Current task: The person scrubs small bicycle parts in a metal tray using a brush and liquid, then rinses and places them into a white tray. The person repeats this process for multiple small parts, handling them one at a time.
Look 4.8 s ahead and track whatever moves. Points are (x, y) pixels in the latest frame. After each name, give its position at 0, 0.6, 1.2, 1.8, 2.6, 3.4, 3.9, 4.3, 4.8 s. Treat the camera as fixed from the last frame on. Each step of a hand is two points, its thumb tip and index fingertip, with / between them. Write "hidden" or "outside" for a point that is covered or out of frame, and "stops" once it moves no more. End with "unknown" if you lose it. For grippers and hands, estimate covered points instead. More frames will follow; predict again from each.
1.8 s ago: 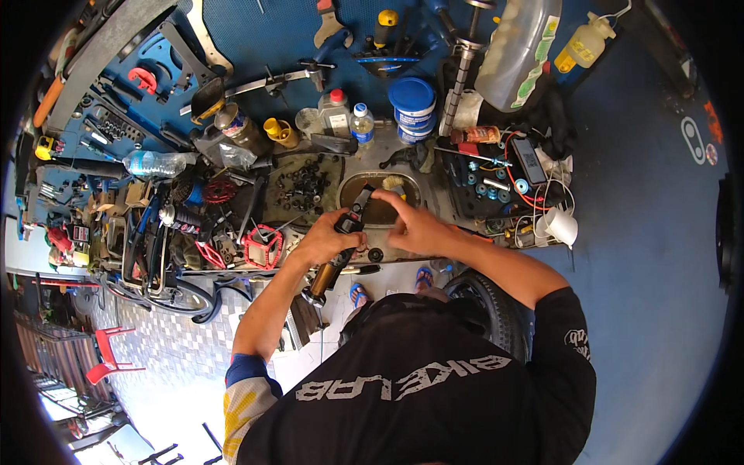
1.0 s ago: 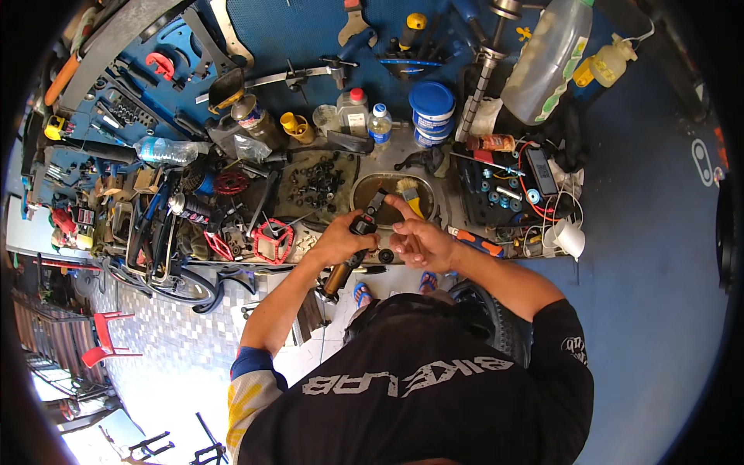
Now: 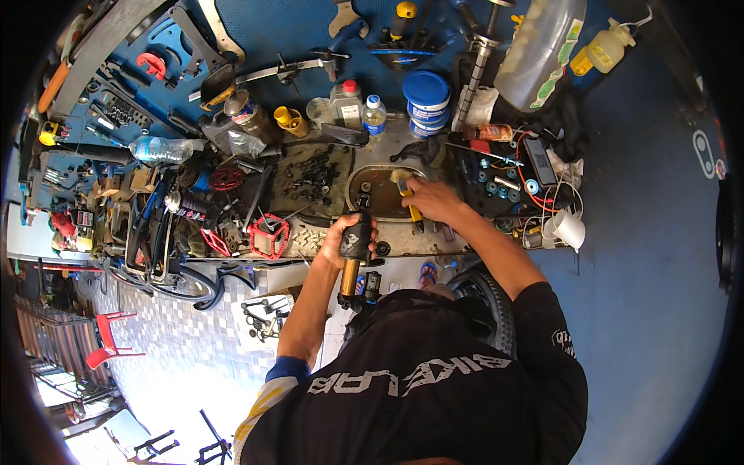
black and gold bicycle rear shock: (356, 246) (361, 245) (361, 247) (357, 244) (325, 222) (310, 224) (321, 204) (294, 228) (268, 399)
yellow-handled brush: (410, 199) (402, 179) (404, 189) (418, 200) (407, 193) (409, 196) (401, 202) stops
metal air blow gun with hose: hidden hidden hidden hidden hidden (310, 281) (310, 281) (310, 281) (315, 265)
left hand: (355, 214)/(372, 224) (368, 206)/(378, 221) (368, 210)/(377, 224) (358, 211)/(376, 221) (355, 220)/(351, 196) (342, 227)/(338, 201) (360, 208)/(353, 182) (314, 228)/(287, 208) (271, 384)/(255, 382)
right hand: (417, 205)/(403, 202) (395, 178)/(398, 180) (397, 188)/(400, 187) (408, 202)/(416, 194) (398, 185)/(403, 194) (412, 197)/(410, 182) (453, 236)/(455, 221) (367, 302)/(360, 288) (307, 267)/(313, 261)

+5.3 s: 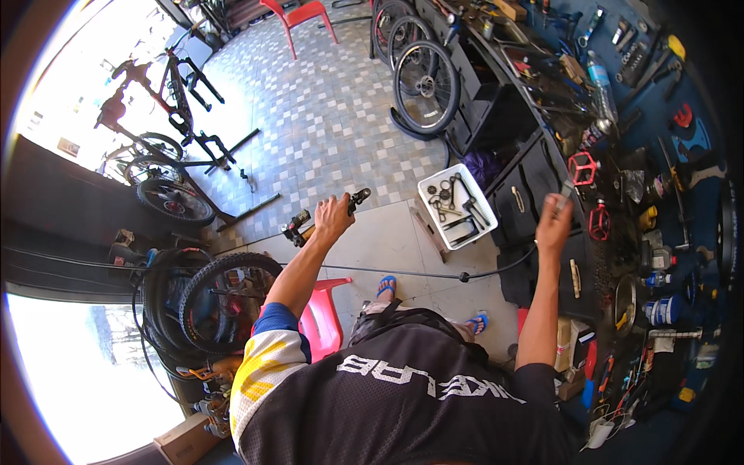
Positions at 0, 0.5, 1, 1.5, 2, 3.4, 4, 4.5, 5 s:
black and gold bicycle rear shock: (323, 217) (295, 213) (289, 211) (297, 217) (299, 221) (295, 229) stops
metal air blow gun with hose: (561, 200) (332, 197) (326, 187) (312, 183) (310, 186) (308, 196) (317, 199) (330, 201) (329, 199)
left hand: (350, 216)/(345, 200) (315, 207)/(312, 199) (308, 204)/(306, 194) (307, 195)/(308, 201) (303, 196)/(311, 205) (311, 219)/(312, 191) (312, 226)/(319, 195) (313, 220)/(317, 204) (316, 216)/(316, 203)
right hand: (549, 198)/(556, 194) (334, 204)/(349, 207) (332, 194)/(344, 196) (323, 193)/(337, 195) (320, 195)/(333, 196) (320, 206)/(334, 205) (326, 208)/(338, 206) (342, 208)/(352, 208) (340, 206)/(351, 204)

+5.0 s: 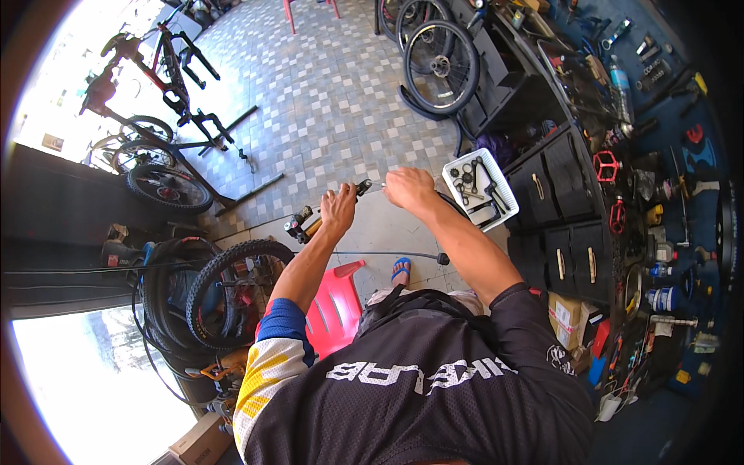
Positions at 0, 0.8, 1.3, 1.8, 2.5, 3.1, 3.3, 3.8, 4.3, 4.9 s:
black and gold bicycle rear shock: (325, 213) (428, 190) (582, 265) (566, 264) (614, 234) (636, 254) (647, 255) (634, 250) (654, 279) (646, 278)
metal air blow gun with hose: (387, 186) (535, 245) (564, 343) (573, 294) (574, 249) hidden hidden hidden (600, 246) (600, 246)
left hand: (349, 200)/(349, 185) (450, 200)/(474, 164) (580, 278)/(621, 262) (572, 277)/(577, 245) (615, 227)/(621, 233) (636, 261)/(633, 266) (641, 268)/(641, 256) (628, 259)/(640, 256) (645, 295)/(652, 274) (636, 290)/(646, 275)
right hand: (386, 192)/(397, 189) (530, 254)/(535, 257) (557, 347)/(564, 343) (572, 296)/(570, 298) (574, 246)/(571, 259) (651, 259)/(651, 254) (663, 267)/(664, 261) (632, 295)/(636, 289) (669, 274)/(667, 272) (657, 291)/(655, 289)

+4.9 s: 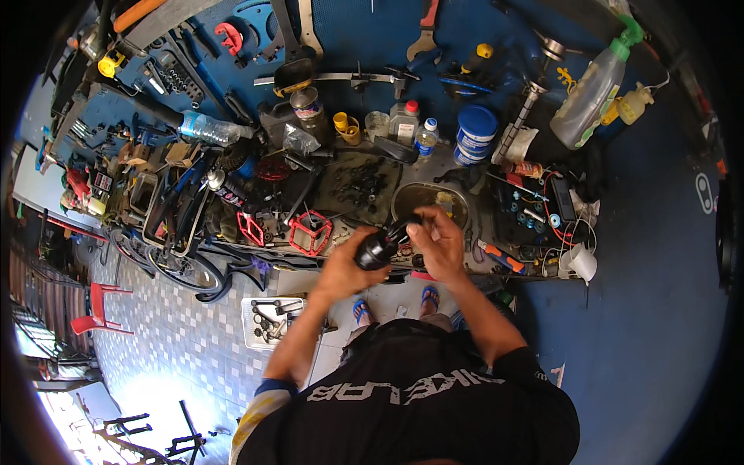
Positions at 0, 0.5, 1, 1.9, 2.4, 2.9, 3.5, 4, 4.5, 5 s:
black and gold bicycle rear shock: (378, 248) (363, 261) (405, 249) (403, 252) (371, 247) (388, 245) (395, 239) (397, 237) (397, 241) (397, 244)
yellow-handled brush: (445, 205) (445, 205) (445, 205) (445, 205) (445, 205) (438, 222) (463, 204) (455, 204) (459, 212) (465, 218)
left hand: (389, 270)/(380, 236) (362, 276)/(380, 250) (421, 272)/(409, 239) (412, 273)/(405, 239) (388, 255)/(374, 227) (406, 243)/(389, 231) (414, 238)/(397, 230) (417, 236)/(402, 224) (418, 240)/(403, 231) (407, 232)/(402, 228)
right hand: (408, 229)/(410, 221) (420, 280)/(419, 265) (408, 222)/(411, 215) (430, 236)/(435, 226) (451, 229)/(448, 215) (446, 226)/(436, 217) (453, 196)/(460, 200) (448, 193)/(453, 206) (451, 200)/(461, 211) (455, 208)/(466, 215)

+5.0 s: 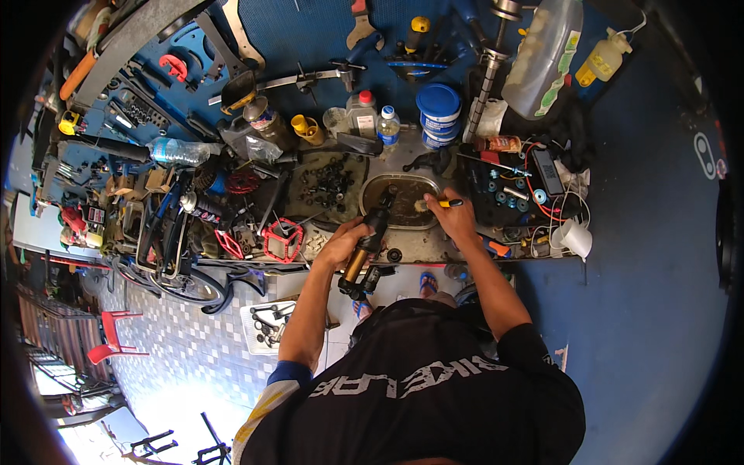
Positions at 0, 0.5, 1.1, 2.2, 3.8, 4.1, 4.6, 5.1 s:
black and gold bicycle rear shock: (367, 242) (367, 230) (345, 224) (344, 227) (343, 227) (347, 231) stops
yellow-handled brush: (439, 205) (439, 217) (422, 202) (420, 208) (434, 213) (420, 211) (423, 212) (436, 216)
left hand: (375, 229)/(373, 224) (372, 214)/(384, 214) (371, 232)/(363, 200) (362, 235)/(363, 202) (359, 236)/(354, 202) (363, 241)/(360, 205) (366, 241)/(363, 205) (373, 218)/(370, 213)
right hand: (426, 197)/(440, 202) (426, 219)/(435, 210) (411, 191)/(410, 197) (414, 204)/(418, 205) (422, 212)/(429, 207) (410, 201)/(410, 199) (411, 208)/(412, 203) (424, 212)/(431, 207)

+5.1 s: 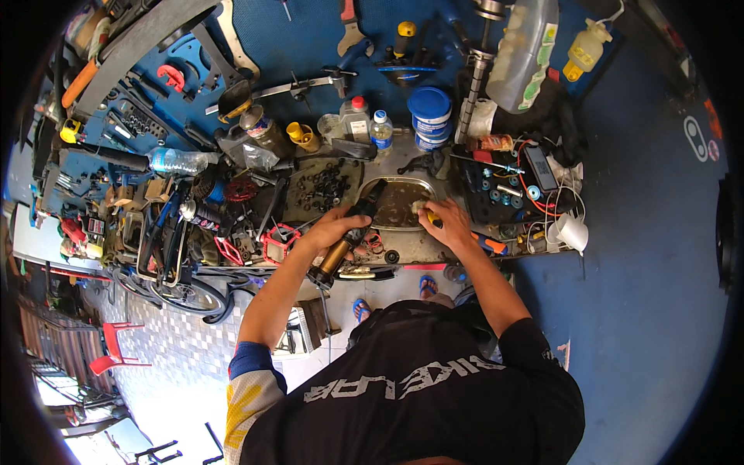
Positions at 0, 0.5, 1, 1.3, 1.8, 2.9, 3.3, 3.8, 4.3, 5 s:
black and gold bicycle rear shock: (349, 236) (361, 245) (361, 250) (362, 251) (359, 250) (378, 247) (371, 279) (292, 397) (284, 443) (267, 445)
yellow-handled brush: (430, 216) (421, 208) (410, 216) (414, 208) (419, 208) (416, 218) stops
metal air blow gun with hose: hidden hidden hidden hidden hidden (310, 280) (310, 280) (322, 263) (306, 267) (251, 420)
left hand: (367, 221)/(365, 217) (367, 219)/(383, 231) (364, 221)/(382, 233) (367, 226)/(380, 238) (357, 226)/(380, 230) (387, 222)/(388, 228) (375, 267)/(373, 260) (281, 414)/(286, 396) (265, 449)/(274, 440) (258, 440)/(261, 442)
right hand: (419, 214)/(425, 209) (406, 203)/(412, 205) (403, 207)/(406, 205) (401, 204)/(407, 203) (408, 204)/(414, 203) (477, 292)/(478, 281) (421, 301)/(417, 293) (315, 292)/(321, 275) (298, 260)/(298, 257) (256, 419)/(260, 401)

